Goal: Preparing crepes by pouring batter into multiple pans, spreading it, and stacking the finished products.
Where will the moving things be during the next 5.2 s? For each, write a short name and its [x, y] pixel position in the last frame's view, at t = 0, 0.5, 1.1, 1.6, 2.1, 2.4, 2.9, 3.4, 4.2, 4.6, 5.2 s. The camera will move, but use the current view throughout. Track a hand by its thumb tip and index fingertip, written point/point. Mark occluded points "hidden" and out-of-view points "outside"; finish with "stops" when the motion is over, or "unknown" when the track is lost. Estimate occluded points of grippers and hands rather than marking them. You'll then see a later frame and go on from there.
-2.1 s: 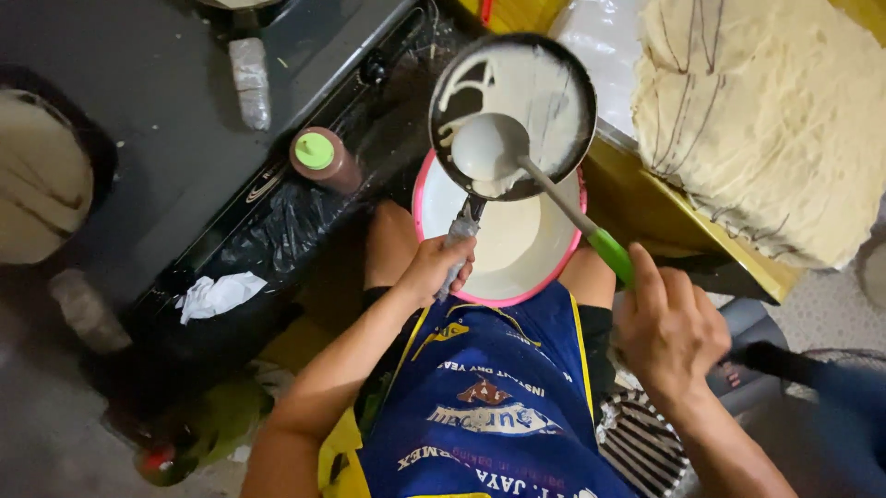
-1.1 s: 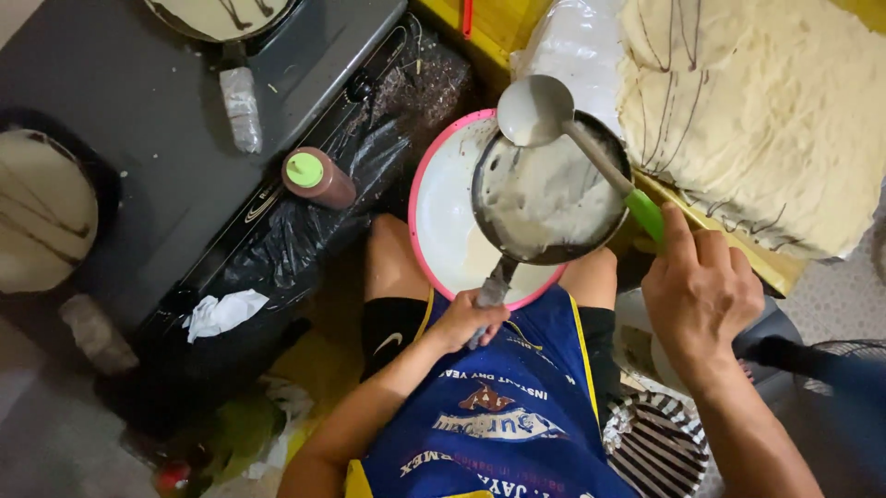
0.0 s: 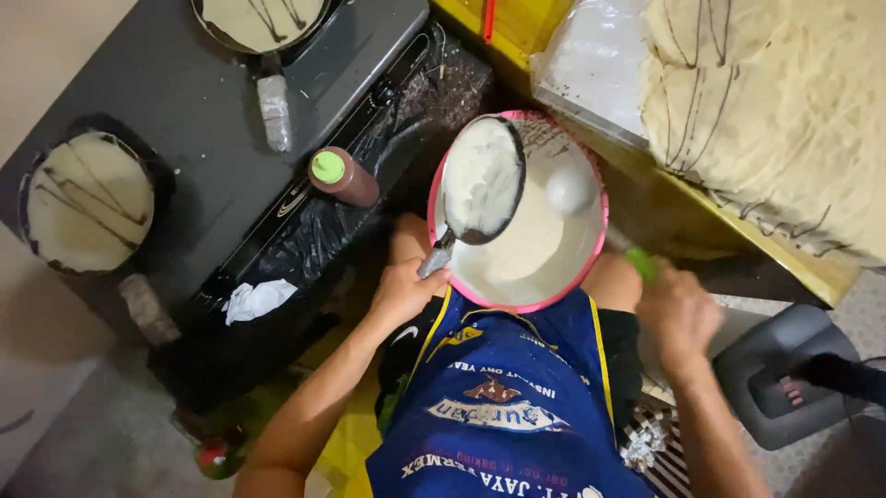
small black frying pan with wrapped handle: [483, 180] [427, 120] [24, 145] outside [248, 35] stops
small black frying pan with wrapped handle: [260, 17] [260, 17] outside outside outside outside outside [89, 166] [540, 230] [520, 210] [44, 165]
ladle with green handle: [606, 228] [541, 270] stops
chocolate squeeze bottle with green cap: [342, 177] [342, 177] [342, 177] [342, 177] [342, 177] [342, 177] [342, 177] [335, 180] [616, 231] [602, 287] [312, 185]
crepe with chocolate lines: [260, 17] [260, 17] outside outside outside [747, 16] [691, 39] stops
crepe with chocolate lines: [483, 180] [455, 123] [102, 166] outside [257, 7] stops
left hand: [448, 270]/[430, 284] [438, 287]/[428, 290] [225, 253]/[240, 270] [289, 85]/[306, 109] [242, 185]/[237, 196] [279, 241]/[271, 242] [495, 214]/[473, 175] [259, 310]/[258, 316] [512, 318]/[498, 324] [498, 306]/[485, 314] [257, 332]/[259, 333]
right hand: [654, 284]/[658, 275] [560, 284]/[564, 278] [242, 111]/[278, 120] [542, 136]/[514, 115] [721, 180]/[728, 175] [752, 144]/[784, 91] [543, 151]/[537, 187] [326, 223]/[343, 148] [609, 265]/[645, 236] [604, 318]/[631, 288] [311, 214]/[322, 168]

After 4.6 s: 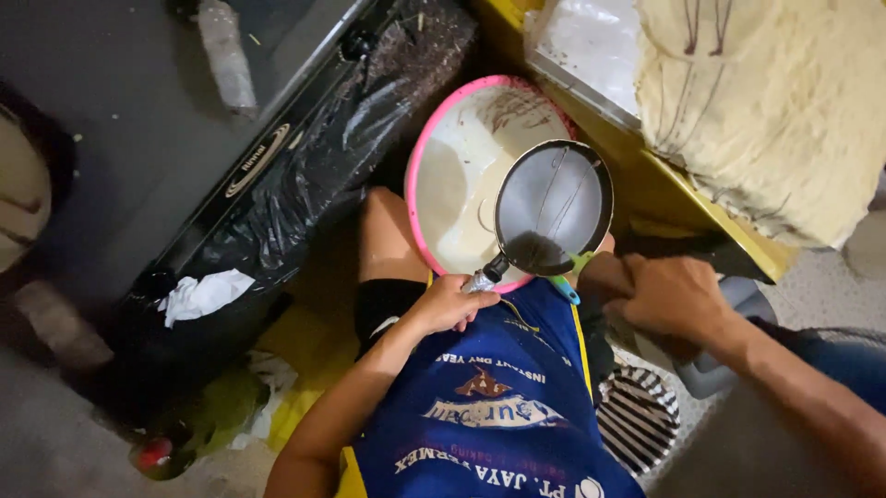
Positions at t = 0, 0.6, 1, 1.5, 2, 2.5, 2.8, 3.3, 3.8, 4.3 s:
small black frying pan with wrapped handle: [554, 208] outside [410, 144] [474, 169] [492, 166] [468, 137] [480, 140] [542, 161] [550, 181] [575, 177]
ladle with green handle: [533, 263] [533, 263] [516, 243] [555, 227] [573, 217] [583, 150] [581, 163] [589, 185] [610, 180] [602, 173]
chocolate squeeze bottle with green cap: [606, 278] [278, 159] [293, 155] stops
left hand: [497, 296]/[482, 304] [229, 346]/[232, 348] [405, 298]/[387, 305] [433, 267]/[410, 286] [439, 235]/[424, 258] [424, 219]/[421, 241] [461, 266]/[457, 274] [490, 227]/[480, 250] [482, 269]/[464, 270] [514, 293]/[500, 302]
right hand: [610, 310]/[633, 278] [278, 195]/[290, 137] [550, 266]/[564, 260] [605, 262]/[604, 246] [656, 283]/[657, 244] [655, 245]/[664, 206] [675, 256]/[673, 225] [649, 278]/[663, 241] [651, 265]/[663, 243] [665, 274]/[673, 234]

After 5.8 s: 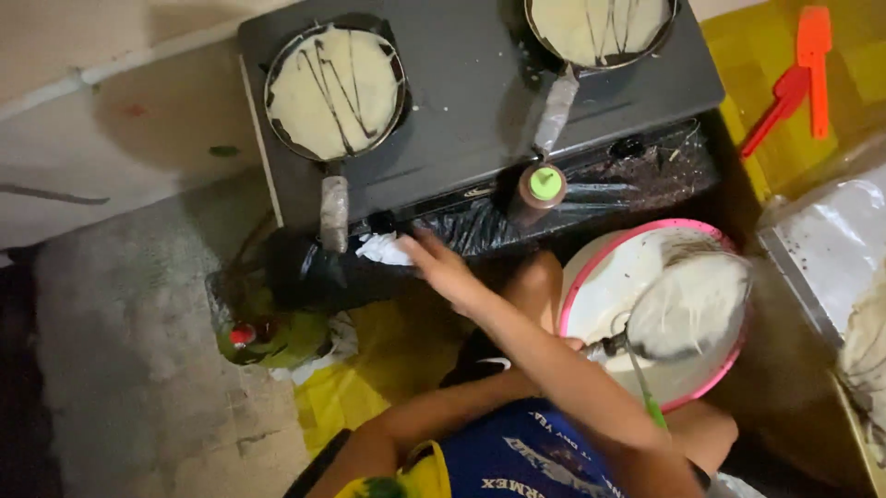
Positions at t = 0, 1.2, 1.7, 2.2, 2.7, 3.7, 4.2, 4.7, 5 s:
small black frying pan with wrapped handle: [688, 304] [336, 90] [367, 106] stops
small black frying pan with wrapped handle: [335, 93] [742, 192] outside outside [409, 125] [668, 332] [691, 351] [511, 164] [338, 107]
chocolate squeeze bottle with green cap: [537, 192] [537, 192] [537, 192] [537, 192] [537, 192] [712, 395] [744, 422] [673, 274] [528, 200]
crepe with chocolate lines: [335, 93] [751, 194] [857, 244] outside stops
left hand: [595, 367]/[577, 356] [324, 181]/[358, 194] [496, 279]/[466, 273] [594, 326]/[594, 298] [481, 296]/[472, 280] [603, 388]/[576, 378] [617, 402]/[591, 393] [517, 314]/[493, 310] [446, 302]/[437, 296]
right hand: [399, 236]/[410, 229] [709, 368]/[690, 342] outside outside [574, 251]/[590, 235] [688, 422]/[726, 394] [724, 446]/[768, 442] [634, 276]/[667, 270] [495, 227]/[547, 183]

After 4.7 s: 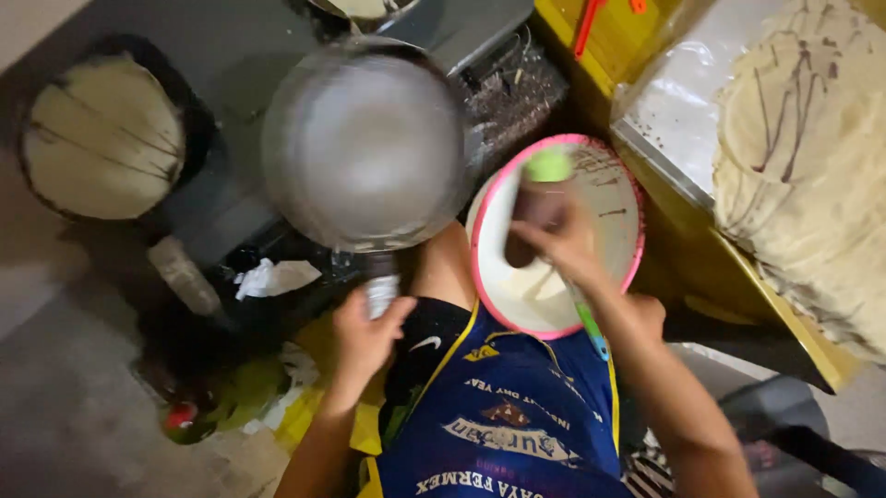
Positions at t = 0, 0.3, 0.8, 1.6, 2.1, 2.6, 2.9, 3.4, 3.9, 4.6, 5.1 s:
small black frying pan with wrapped handle: [365, 145] [127, 157] [535, 229] [540, 226] [572, 220] [554, 189] [559, 203] [596, 184] [567, 235] [577, 237] [631, 250]
ladle with green handle: [576, 302] [576, 302] [578, 288] [617, 288] [644, 288] [671, 228] [668, 229] [637, 255] [620, 282] [684, 279] [713, 250]
chocolate squeeze bottle with green cap: [540, 208] [383, 182] stops
left hand: [414, 301]/[392, 306] [324, 325]/[312, 323] [480, 319]/[452, 326] [486, 308]/[454, 312] [509, 277]/[486, 285] [511, 242]/[493, 265] [514, 300]/[505, 311] [546, 285]/[529, 294] [502, 317]/[476, 314] [516, 310]/[503, 314] [558, 349]/[544, 349]
right hand: [507, 222]/[543, 201] [368, 219]/[402, 155] [613, 314]/[616, 307] [653, 328]/[659, 314] [709, 356]/[710, 317] [718, 311]/[720, 274] [725, 318]/[723, 280] [704, 348]/[703, 310] [634, 331]/[641, 314] [708, 364]/[727, 330] [749, 349]/[759, 318]

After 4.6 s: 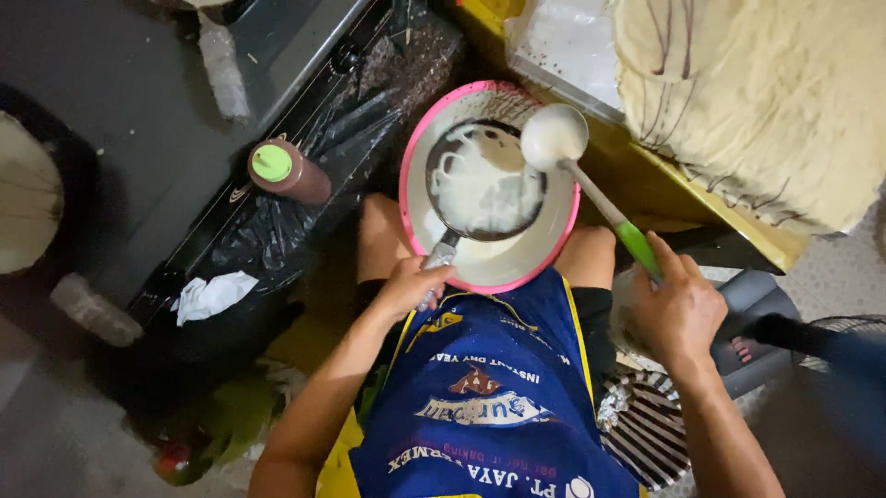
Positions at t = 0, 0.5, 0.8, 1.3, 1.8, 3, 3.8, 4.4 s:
small black frying pan with wrapped handle: [201, 3] [201, 3] [201, 3] [201, 3] [201, 3] outside [710, 13] [388, 12]
small black frying pan with wrapped handle: [486, 180] [530, 178] [541, 164] [536, 143] [446, 155] outside outside outside
ladle with green handle: [598, 196] [603, 156] [568, 159] [560, 186] [558, 240] [532, 262] stops
crepe with chocolate lines: hidden outside outside outside outside outside outside [659, 41]
left hand: [453, 268]/[444, 275] [496, 294]/[485, 297] [499, 291]/[484, 291] [476, 268]/[463, 267] [431, 255]/[421, 261] [217, 54]/[228, 77] [328, 208]/[298, 200] [501, 244]/[470, 187]
right hand: [638, 272]/[648, 236] [657, 244]/[656, 212] [643, 251]/[637, 214] [652, 278]/[638, 243] [588, 278]/[612, 280] [450, 23]/[439, 49] [722, 157]/[754, 112] [513, 180]/[496, 196]

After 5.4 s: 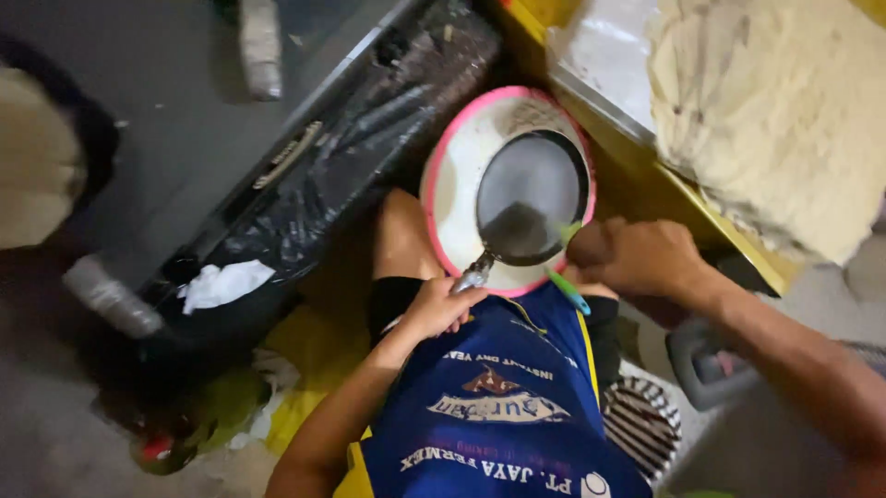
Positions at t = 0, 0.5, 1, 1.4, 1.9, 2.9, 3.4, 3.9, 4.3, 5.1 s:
small black frying pan with wrapped handle: [532, 198] [569, 217] [311, 101] [102, 151] [484, 171] [498, 149] [493, 151] [554, 163] [573, 200] [594, 148]
ladle with green handle: [552, 277] [552, 277] [552, 277] [552, 277] [557, 248] [596, 194] [599, 171] [608, 191] [624, 200] [633, 223]
chocolate squeeze bottle with green cap: [590, 245] [631, 240] [502, 146] [333, 139] stops
left hand: [485, 292]/[470, 306] [516, 298]/[497, 313] [380, 279]/[377, 279] [306, 338]/[309, 327] [449, 277]/[430, 300] [459, 222]/[449, 242] [466, 262]/[472, 281] [503, 235]/[491, 258] [506, 272]/[489, 281] [530, 273]/[517, 279]
right hand: [571, 277]/[614, 240] [610, 260]/[654, 243] [473, 174]/[487, 146] [354, 197]/[393, 120] [593, 258]/[593, 248] [666, 255]/[657, 225] [674, 239]/[660, 207] [671, 264]/[668, 223] [657, 263]/[671, 231] [675, 295]/[691, 258]

